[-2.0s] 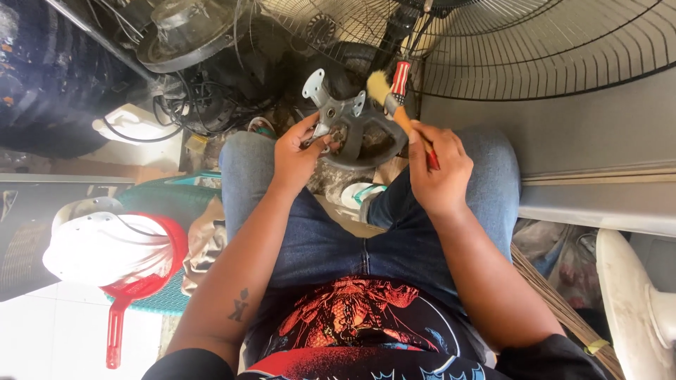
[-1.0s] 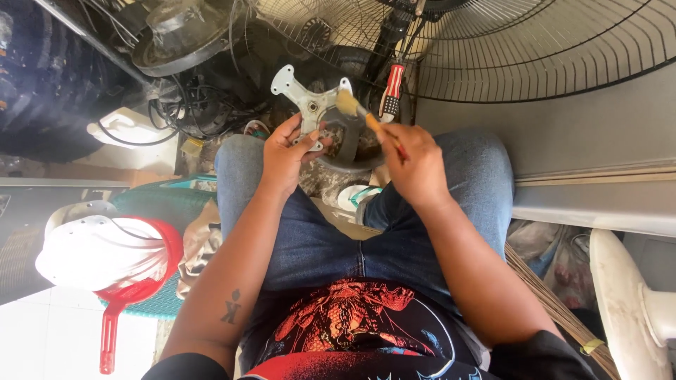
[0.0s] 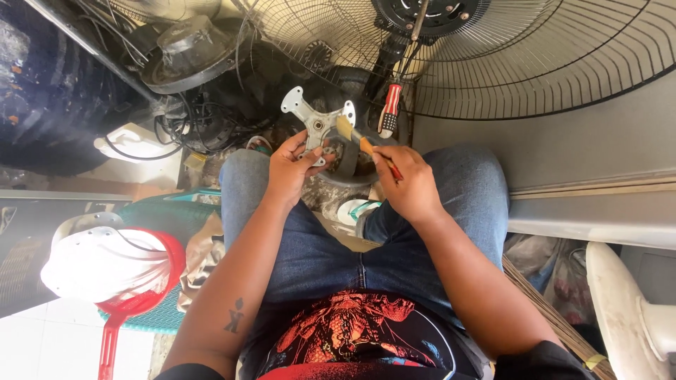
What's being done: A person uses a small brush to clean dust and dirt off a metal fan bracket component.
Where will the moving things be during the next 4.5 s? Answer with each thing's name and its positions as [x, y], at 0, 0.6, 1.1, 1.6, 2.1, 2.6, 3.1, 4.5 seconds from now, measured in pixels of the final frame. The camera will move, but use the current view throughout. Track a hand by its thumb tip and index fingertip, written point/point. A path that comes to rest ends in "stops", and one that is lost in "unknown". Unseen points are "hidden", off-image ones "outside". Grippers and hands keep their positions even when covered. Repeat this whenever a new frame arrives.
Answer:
small orange-handled brush: [367, 146] [370, 138] [375, 135] [358, 146] [361, 145] [377, 135] [360, 136] [350, 148]
right hand: [375, 156]/[376, 149] [380, 151]/[381, 143] [382, 148]/[385, 141] [365, 160]/[366, 151] [366, 160]/[368, 151] [385, 147]/[386, 139] [363, 159]/[367, 148] [355, 167]/[356, 158]

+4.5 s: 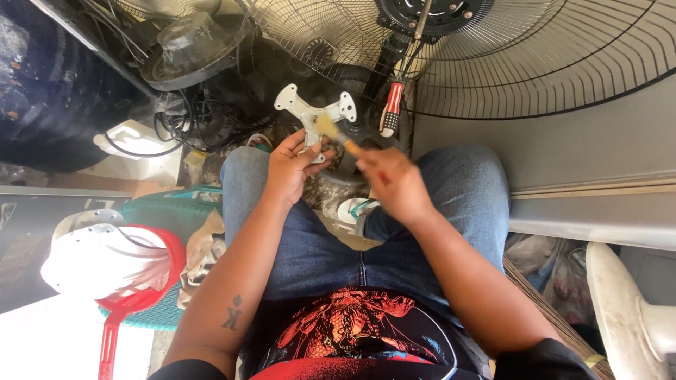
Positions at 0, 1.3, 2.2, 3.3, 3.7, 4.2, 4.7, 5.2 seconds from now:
three-armed metal fan bracket: [314, 118] [326, 129] [331, 131] [332, 131] [325, 126] [359, 152] [362, 152] [320, 113]
small orange-handled brush: [352, 147] [369, 133] [363, 147] [365, 138] [389, 140] [394, 171] [405, 166] [379, 135]
left hand: [318, 147]/[312, 131] [325, 153]/[317, 132] [330, 155]/[323, 133] [330, 154]/[323, 133] [319, 151]/[316, 128] [326, 161]/[352, 151] [331, 155]/[339, 179] [305, 136]/[313, 154]
right hand: [356, 166]/[358, 157] [385, 143]/[376, 138] [377, 156]/[370, 150] [382, 148]/[374, 142] [407, 139]/[395, 146] [367, 170]/[370, 175] [382, 159]/[383, 167] [394, 152]/[392, 130]

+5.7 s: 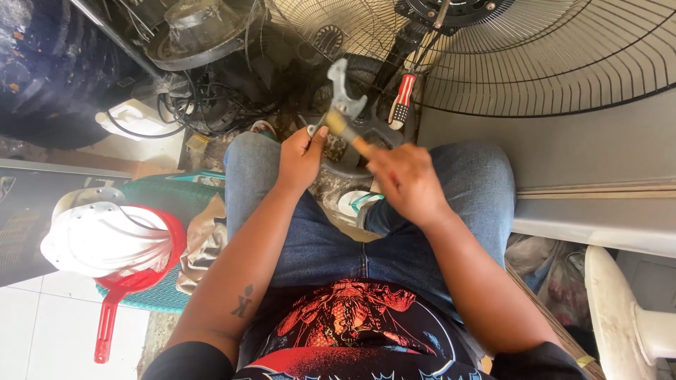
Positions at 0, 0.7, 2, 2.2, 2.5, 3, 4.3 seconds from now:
three-armed metal fan bracket: [340, 106] [345, 113] [334, 105] [353, 119] [354, 121] [352, 122] [245, 197]
small orange-handled brush: [361, 145] [353, 158] [398, 124] [394, 122] [401, 116] [392, 125] [368, 143]
left hand: [319, 127]/[323, 150] [312, 127]/[318, 151] [303, 122]/[318, 141] [322, 132]/[331, 148] [323, 134]/[332, 150] [323, 134]/[329, 153] [195, 214]/[204, 214]
right hand: [373, 167]/[370, 153] [365, 170]/[360, 159] [413, 136]/[407, 128] [410, 139]/[406, 127] [417, 133]/[413, 123] [410, 141]/[405, 133] [379, 164]/[371, 159]

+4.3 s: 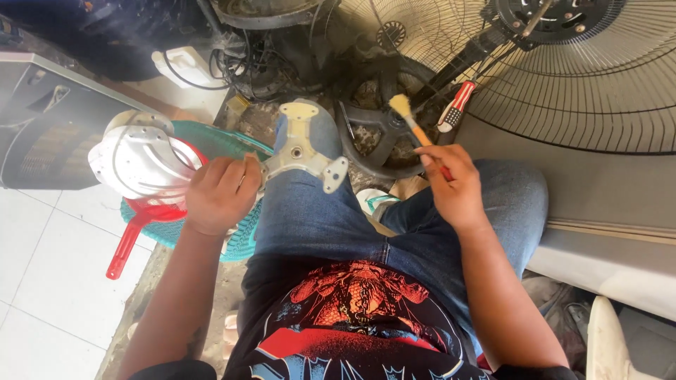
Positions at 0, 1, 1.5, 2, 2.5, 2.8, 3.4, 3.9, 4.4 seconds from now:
three-armed metal fan bracket: [297, 153] [361, 174] [320, 135] [134, 156] [159, 184] [164, 183] [171, 183] stops
small orange-handled brush: [419, 134] [388, 163] [383, 177] [403, 165] [394, 168] [395, 167] [323, 142] [129, 135] [159, 162]
left hand: [242, 159]/[252, 161] [331, 183]/[333, 205] [296, 151]/[309, 165] [90, 172]/[77, 212] [135, 194]/[141, 220] [145, 191]/[137, 204] [339, 189]/[338, 169] [151, 183]/[163, 183] [141, 190]/[160, 203]
right hand: [425, 157]/[418, 151] [401, 178]/[394, 177] [405, 194]/[395, 189] [422, 175]/[416, 169] [411, 179]/[406, 172] [411, 179]/[408, 169] [337, 225]/[336, 199] [390, 192]/[385, 177] [381, 195]/[375, 180]

